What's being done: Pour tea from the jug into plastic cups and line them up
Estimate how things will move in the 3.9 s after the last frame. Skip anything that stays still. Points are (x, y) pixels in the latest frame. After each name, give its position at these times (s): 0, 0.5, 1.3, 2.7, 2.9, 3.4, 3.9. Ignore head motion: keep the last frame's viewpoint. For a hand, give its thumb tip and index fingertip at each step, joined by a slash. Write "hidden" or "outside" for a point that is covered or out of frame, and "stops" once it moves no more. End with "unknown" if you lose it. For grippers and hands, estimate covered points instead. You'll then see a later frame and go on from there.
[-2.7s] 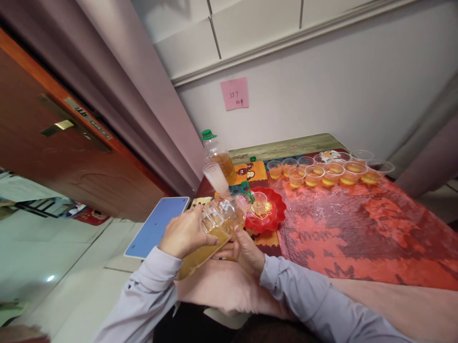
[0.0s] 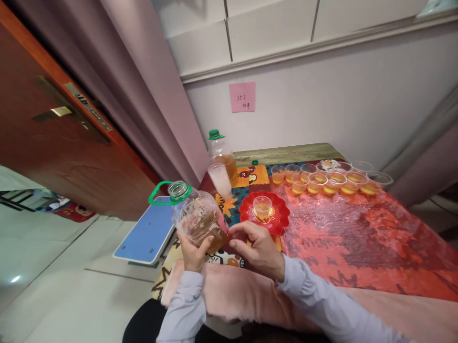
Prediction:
clear plastic cup: (263, 209) (259, 208) (282, 179) hidden hidden hidden (283, 183)
clear plastic cup: hidden hidden hidden (218, 177) (219, 178) (217, 169) (261, 206)
right hand: (230, 239)/(228, 233) (257, 213)/(259, 194) (277, 179)/(286, 165) (220, 176)/(221, 179) (220, 177)/(222, 180) (219, 173)/(220, 170) (262, 208)/(264, 212)

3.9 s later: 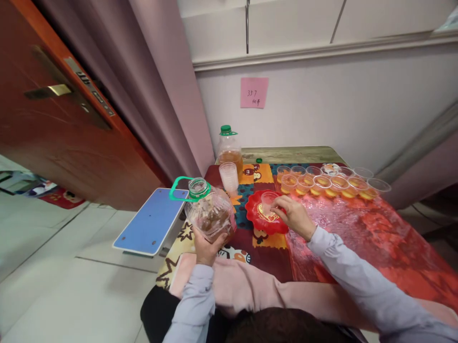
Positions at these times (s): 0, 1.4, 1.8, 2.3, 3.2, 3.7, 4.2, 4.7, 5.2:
open clear tea jug with green handle: (211, 214) (212, 214) (228, 214) (224, 227) (232, 223) (233, 222) stops
left hand: (224, 232)/(201, 217) (228, 232)/(206, 218) (231, 241)/(208, 214) (219, 250)/(203, 221) (220, 249)/(207, 216) (219, 249)/(206, 220) (220, 246)/(210, 217) (220, 245)/(209, 214) (220, 243)/(210, 213)
right hand: (271, 207)/(273, 211) (238, 231)/(245, 208) (241, 236)/(240, 209) (243, 233)/(237, 222) (253, 230)/(240, 226) (258, 227)/(237, 222) (259, 226)/(239, 221) stops

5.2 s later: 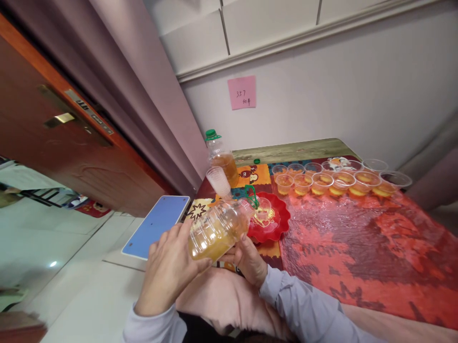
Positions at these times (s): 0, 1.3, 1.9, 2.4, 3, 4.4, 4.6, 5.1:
open clear tea jug with green handle: (218, 229) (220, 229) (220, 228) (220, 229) (221, 230) (219, 231) (220, 228) (194, 215)
left hand: (201, 254)/(193, 222) (203, 253)/(194, 220) (202, 253)/(192, 220) (203, 253)/(193, 222) (203, 253)/(193, 221) (202, 254)/(192, 222) (206, 254)/(194, 221) (206, 232)/(190, 221)
right hand: (241, 234)/(224, 227) (243, 231)/(224, 227) (242, 232)/(223, 227) (242, 232)/(224, 226) (243, 232)/(223, 227) (241, 233)/(223, 230) (240, 234)/(228, 229) (224, 254)/(223, 241)

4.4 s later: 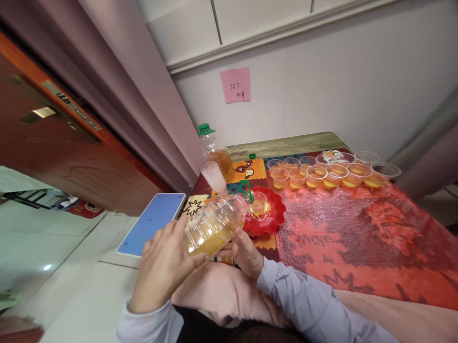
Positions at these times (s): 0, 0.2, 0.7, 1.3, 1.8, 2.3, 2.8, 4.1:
open clear tea jug with green handle: (215, 226) (215, 223) (189, 211) (195, 212) stops
clear plastic cup: (258, 203) (258, 203) (258, 203) (258, 203) (256, 204) (255, 204) (253, 203) (391, 192)
left hand: (198, 249)/(187, 217) (202, 249)/(189, 216) (201, 228)/(185, 217) (212, 230)/(190, 218) stops
right hand: (237, 227)/(219, 225) (236, 227)/(224, 223) (220, 248)/(218, 236) (239, 219)/(238, 214) (253, 206)/(257, 186) (251, 206)/(256, 188) (249, 206)/(253, 188) (365, 180)/(397, 168)

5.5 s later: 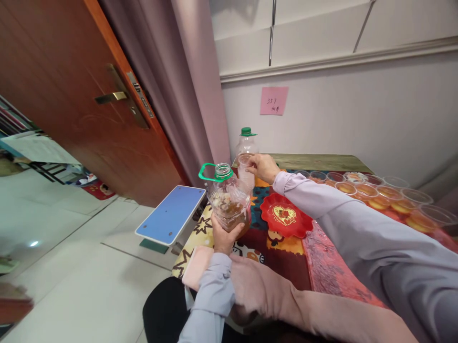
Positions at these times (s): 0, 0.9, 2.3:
clear plastic cup: (246, 167) (284, 208) (283, 204)
right hand: (248, 169)/(249, 168) (285, 211)/(284, 203) (308, 205)/(306, 200)

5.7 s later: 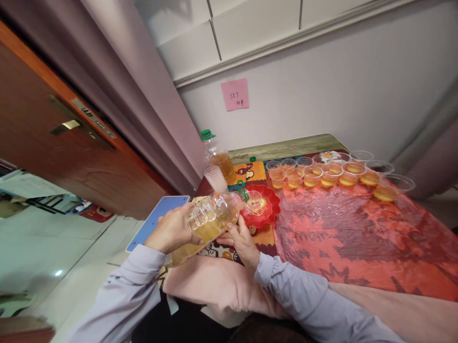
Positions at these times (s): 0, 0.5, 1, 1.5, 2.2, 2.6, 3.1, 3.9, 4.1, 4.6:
open clear tea jug with green handle: (205, 223) (205, 223) (205, 223) (206, 223) (206, 224) (204, 209) (198, 210) stops
clear plastic cup: (254, 201) (254, 201) (254, 201) (254, 201) (254, 201) (254, 201) (254, 201) (253, 202) (249, 202) (337, 179)
right hand: (227, 222)/(229, 213) (227, 221)/(229, 213) (227, 222)/(229, 213) (227, 222)/(229, 214) (227, 222)/(229, 212) (234, 219)/(235, 209) (220, 234)/(219, 240) (249, 208)/(254, 194) (246, 209)/(249, 193) (323, 182)/(339, 173)

